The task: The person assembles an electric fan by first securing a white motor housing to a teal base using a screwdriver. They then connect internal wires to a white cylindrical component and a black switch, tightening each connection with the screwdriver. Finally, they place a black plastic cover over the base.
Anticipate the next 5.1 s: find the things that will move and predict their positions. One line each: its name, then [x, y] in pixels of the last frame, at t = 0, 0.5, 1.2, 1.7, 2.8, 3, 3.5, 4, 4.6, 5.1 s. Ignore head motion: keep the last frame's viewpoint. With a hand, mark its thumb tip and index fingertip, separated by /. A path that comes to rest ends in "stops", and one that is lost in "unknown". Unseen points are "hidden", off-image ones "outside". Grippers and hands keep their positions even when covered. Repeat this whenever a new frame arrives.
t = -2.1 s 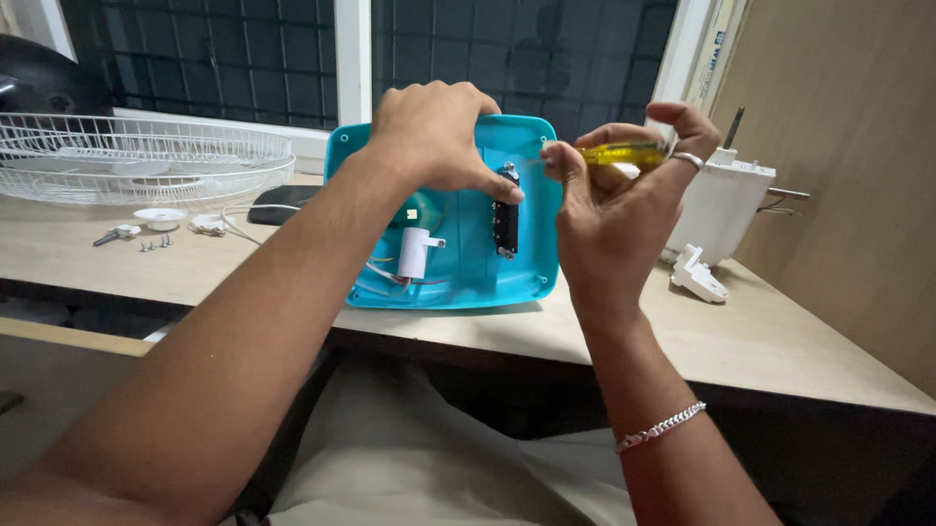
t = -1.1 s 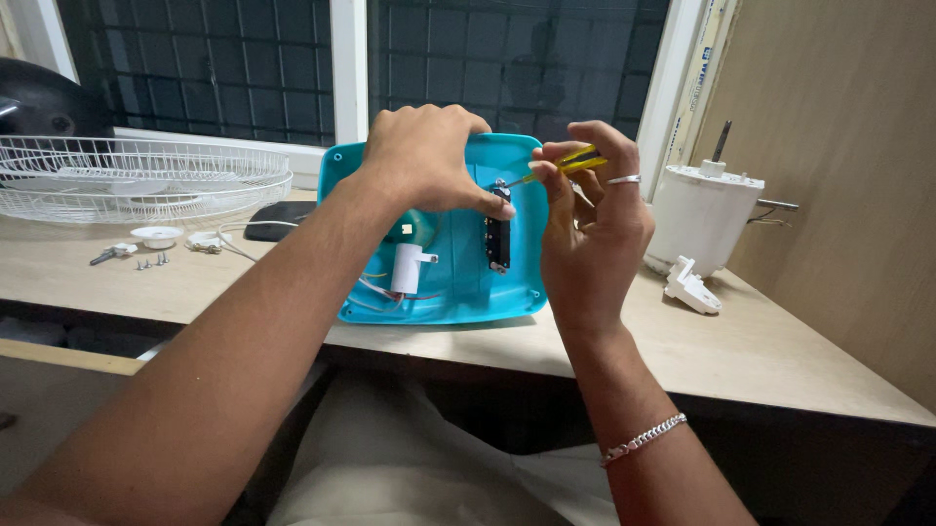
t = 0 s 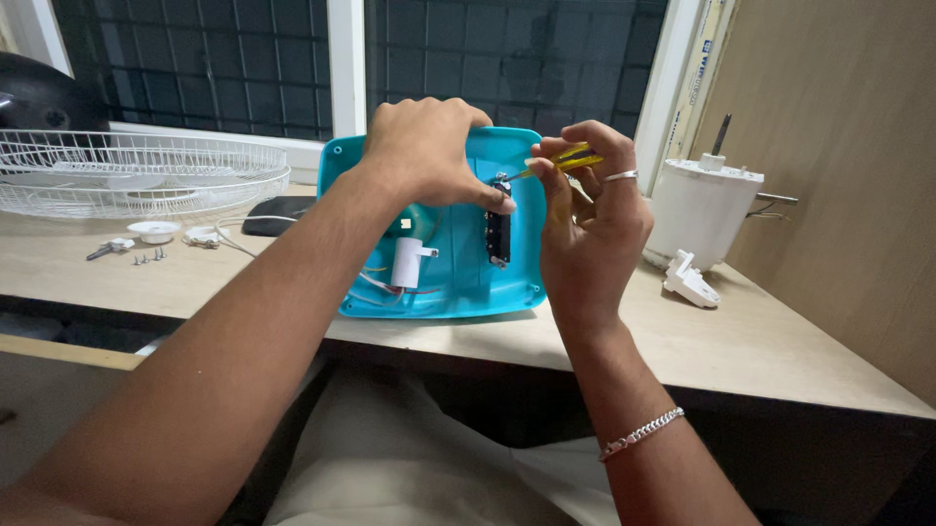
yellow screwdriver: [559, 161] [559, 161] [559, 162] [560, 162] [551, 154] [560, 157] [549, 153] [544, 153] stops
right hand: [540, 158]/[566, 131] [542, 157]/[569, 130] [541, 155]/[569, 125] [541, 156]/[570, 125] [554, 148]/[579, 88] [542, 150]/[578, 105] [562, 140]/[571, 95] [552, 134]/[569, 93] [538, 136]/[563, 89] [545, 132]/[563, 77]

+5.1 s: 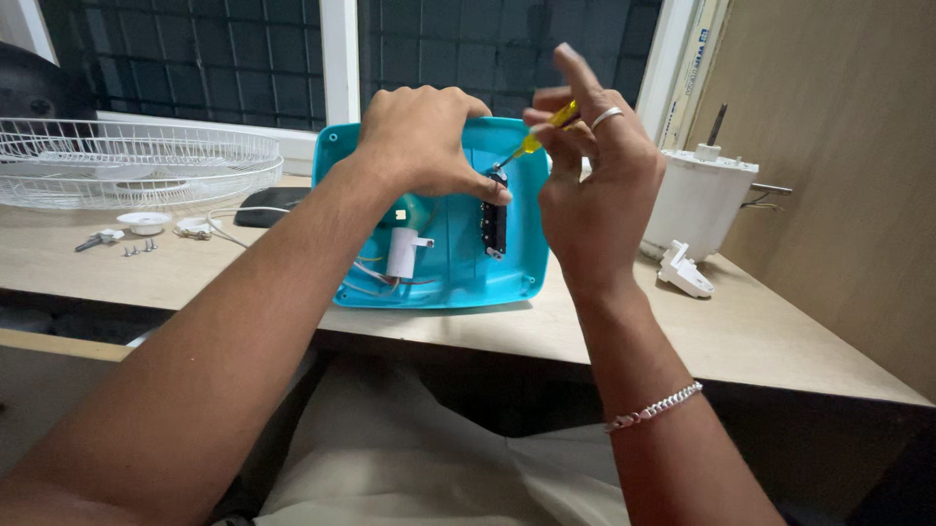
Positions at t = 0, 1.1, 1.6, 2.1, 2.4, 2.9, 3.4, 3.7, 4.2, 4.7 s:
yellow screwdriver: [538, 137] [538, 133] [540, 140] [534, 140] [531, 141] [532, 141] [533, 141] [580, 131] [610, 162] [653, 176]
left hand: [507, 210]/[471, 117] [503, 214]/[469, 119] [505, 210]/[469, 118] [505, 210]/[470, 118] [502, 212]/[469, 119] [500, 210]/[469, 127] [501, 213]/[470, 122] [503, 213]/[467, 119] [502, 87]/[457, 31] [305, 88]/[292, 102]
right hand: [543, 118]/[562, 60] [553, 126]/[533, 81] [548, 117]/[557, 82] [541, 110]/[543, 79] [536, 117]/[539, 91] [527, 115]/[548, 101] [526, 113]/[550, 106] [590, 101]/[625, 111] [638, 162]/[640, 177] [646, 157]/[624, 213]

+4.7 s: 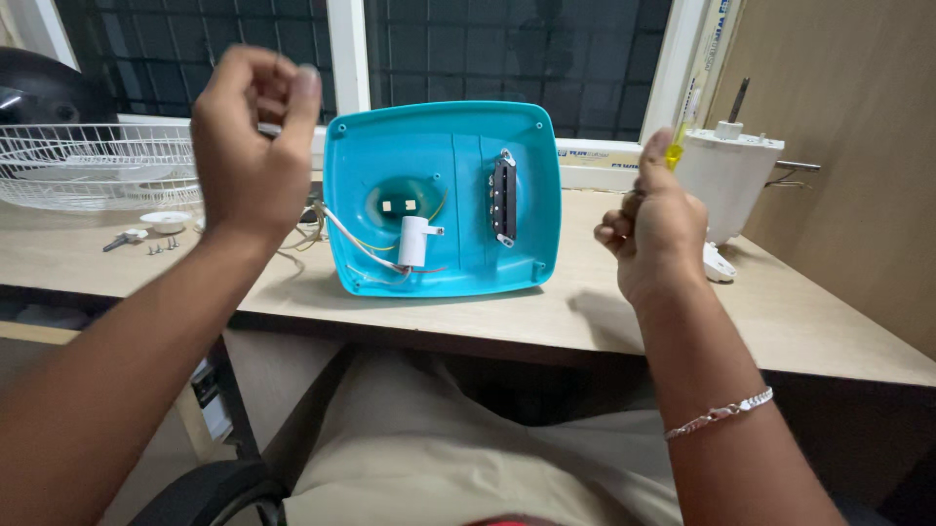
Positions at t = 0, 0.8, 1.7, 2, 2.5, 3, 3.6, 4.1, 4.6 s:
yellow screwdriver: [674, 150] [623, 185] [570, 202] [502, 247] [490, 259] [489, 261] [487, 263] [488, 263] [495, 255]
teal fan base: [442, 199] [491, 195] [528, 182] [526, 182] [517, 186] stops
black plastic cover: [310, 202] [310, 202] [310, 202] [310, 202] [329, 211] [336, 196] [346, 207] [324, 184] [303, 134]
white power cord with plug: [300, 237] [300, 237] [300, 237] [300, 237] [352, 233] [361, 231] [378, 232] [381, 236] [385, 240]
left hand: [313, 73]/[301, 88] [405, 201]/[385, 188] [289, 188]/[262, 206] [298, 206]/[257, 204] [295, 206]/[271, 203] [298, 175]/[283, 171] [301, 155]/[304, 179] [288, 169]/[290, 170] [282, 146]/[277, 139]
right hand: [667, 131]/[643, 191] [603, 176]/[588, 213] [551, 208]/[572, 240] [485, 259]/[505, 258] [472, 275]/[497, 270] [469, 277]/[497, 267] [471, 280]/[496, 259] [468, 281]/[495, 261] [476, 268]/[500, 268]

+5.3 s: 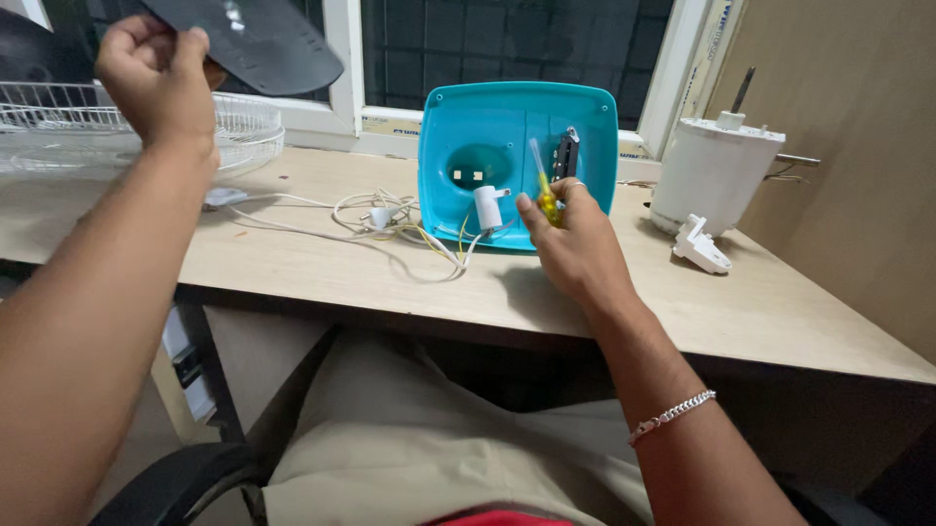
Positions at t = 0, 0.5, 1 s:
yellow screwdriver: [547, 199] [653, 227] hidden
black plastic cover: [252, 32] [537, 95] [742, 217]
left hand: [195, 33]/[167, 21] [433, 64]/[445, 47] [461, 211]/[459, 192]
right hand: [521, 198]/[541, 204] [697, 99]/[646, 126] [858, 180]/[832, 195]

